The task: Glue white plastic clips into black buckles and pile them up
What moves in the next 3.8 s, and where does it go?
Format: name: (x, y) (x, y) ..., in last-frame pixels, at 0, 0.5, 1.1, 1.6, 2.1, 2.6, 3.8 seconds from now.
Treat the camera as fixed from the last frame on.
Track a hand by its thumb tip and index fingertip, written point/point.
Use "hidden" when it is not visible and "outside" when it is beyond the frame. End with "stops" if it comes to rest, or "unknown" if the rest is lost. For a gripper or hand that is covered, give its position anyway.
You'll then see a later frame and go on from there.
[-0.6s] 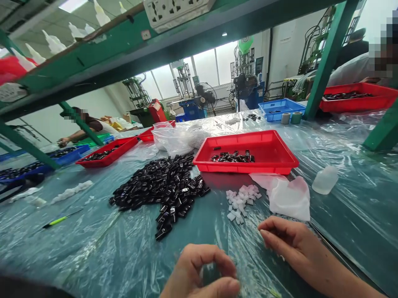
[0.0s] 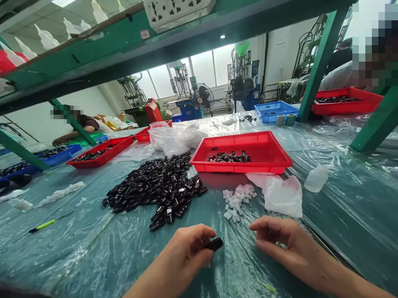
black plastic buckle: (214, 244) (248, 234) (249, 228) (242, 223) (242, 220) (254, 236) (259, 246)
translucent glue bottle: (317, 178) (317, 178) (317, 178) (317, 178) (317, 174) (278, 195) (273, 223)
left hand: (210, 249)/(215, 243) (253, 224)/(245, 216) (251, 220)/(250, 228) (251, 228)/(250, 226) (251, 226)/(249, 227) (263, 243)/(260, 248) (266, 253)/(266, 259)
right hand: (255, 242)/(249, 237) (254, 245)/(246, 243) (252, 240)/(251, 243) (288, 186)/(293, 174) (306, 167)/(309, 164) (283, 193)/(268, 181) (276, 217)/(257, 209)

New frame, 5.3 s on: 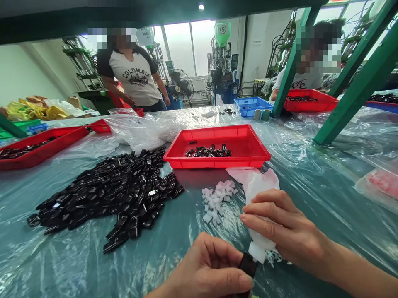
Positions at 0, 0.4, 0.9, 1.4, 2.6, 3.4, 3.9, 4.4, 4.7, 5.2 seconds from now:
black plastic buckle: (248, 267) (249, 267) (250, 269) (250, 269) (239, 250) (232, 243) (228, 241) (229, 239) (230, 236) (236, 250)
translucent glue bottle: (262, 236) (260, 235) (261, 236) (260, 236) (261, 217) (280, 177) (292, 171) stops
left hand: (255, 281)/(255, 285) (258, 282)/(257, 284) (259, 285)/(258, 289) (261, 288)/(259, 290) (253, 266)/(247, 261) (245, 252)/(240, 251) (242, 251)/(238, 246) (240, 245)/(237, 247) (240, 243)/(237, 250) (242, 259)/(241, 269)
right hand: (264, 224)/(244, 223) (264, 227)/(245, 221) (262, 220)/(242, 219) (264, 220)/(243, 219) (269, 210)/(244, 200) (265, 180)/(266, 169) (286, 160)/(288, 158) (240, 217)/(230, 216) (234, 227)/(218, 223) (236, 220)/(232, 230)

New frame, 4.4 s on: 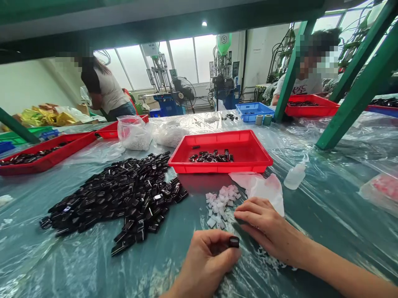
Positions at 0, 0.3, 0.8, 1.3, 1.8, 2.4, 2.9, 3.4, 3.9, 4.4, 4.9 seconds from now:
black plastic buckle: (233, 243) (234, 240) (241, 254) (240, 254) (235, 255) (235, 255) (237, 248) (237, 247) (239, 252) (242, 257) (245, 261)
white plastic clip: hidden hidden hidden (241, 248) (237, 250) (237, 251) (237, 243) (237, 241) hidden hidden hidden
small white plastic clip: hidden hidden hidden hidden hidden hidden hidden hidden hidden (247, 233) (243, 253)
left hand: (244, 249)/(241, 251) (245, 247)/(242, 254) (247, 264)/(246, 273) (247, 262)/(249, 268) (251, 258)/(250, 268) (248, 260)/(250, 269) (248, 255)/(244, 262) (249, 255)/(243, 261) (238, 234)/(243, 261) (253, 259)/(249, 270) (249, 270)/(251, 281)
right hand: (244, 221)/(234, 220) (238, 232)/(223, 227) (240, 225)/(236, 235) (244, 249)/(245, 256) (243, 252)/(242, 266) (245, 253)/(240, 266) (251, 233)/(245, 240) (258, 235)/(266, 250) (250, 228)/(256, 237) (247, 240)/(249, 240) (244, 253)/(245, 261)

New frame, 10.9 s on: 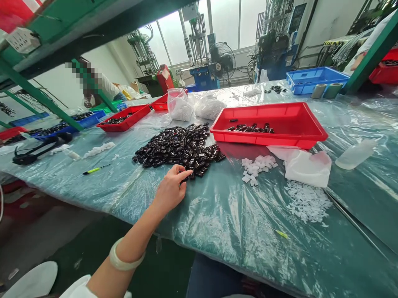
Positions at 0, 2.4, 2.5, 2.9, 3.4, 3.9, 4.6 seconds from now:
left hand: (186, 183)/(195, 173) (259, 177)/(253, 190) (263, 176)/(258, 189) (258, 171)/(255, 184) (255, 174)/(256, 185) (257, 178)/(258, 189) (260, 197)/(263, 195)

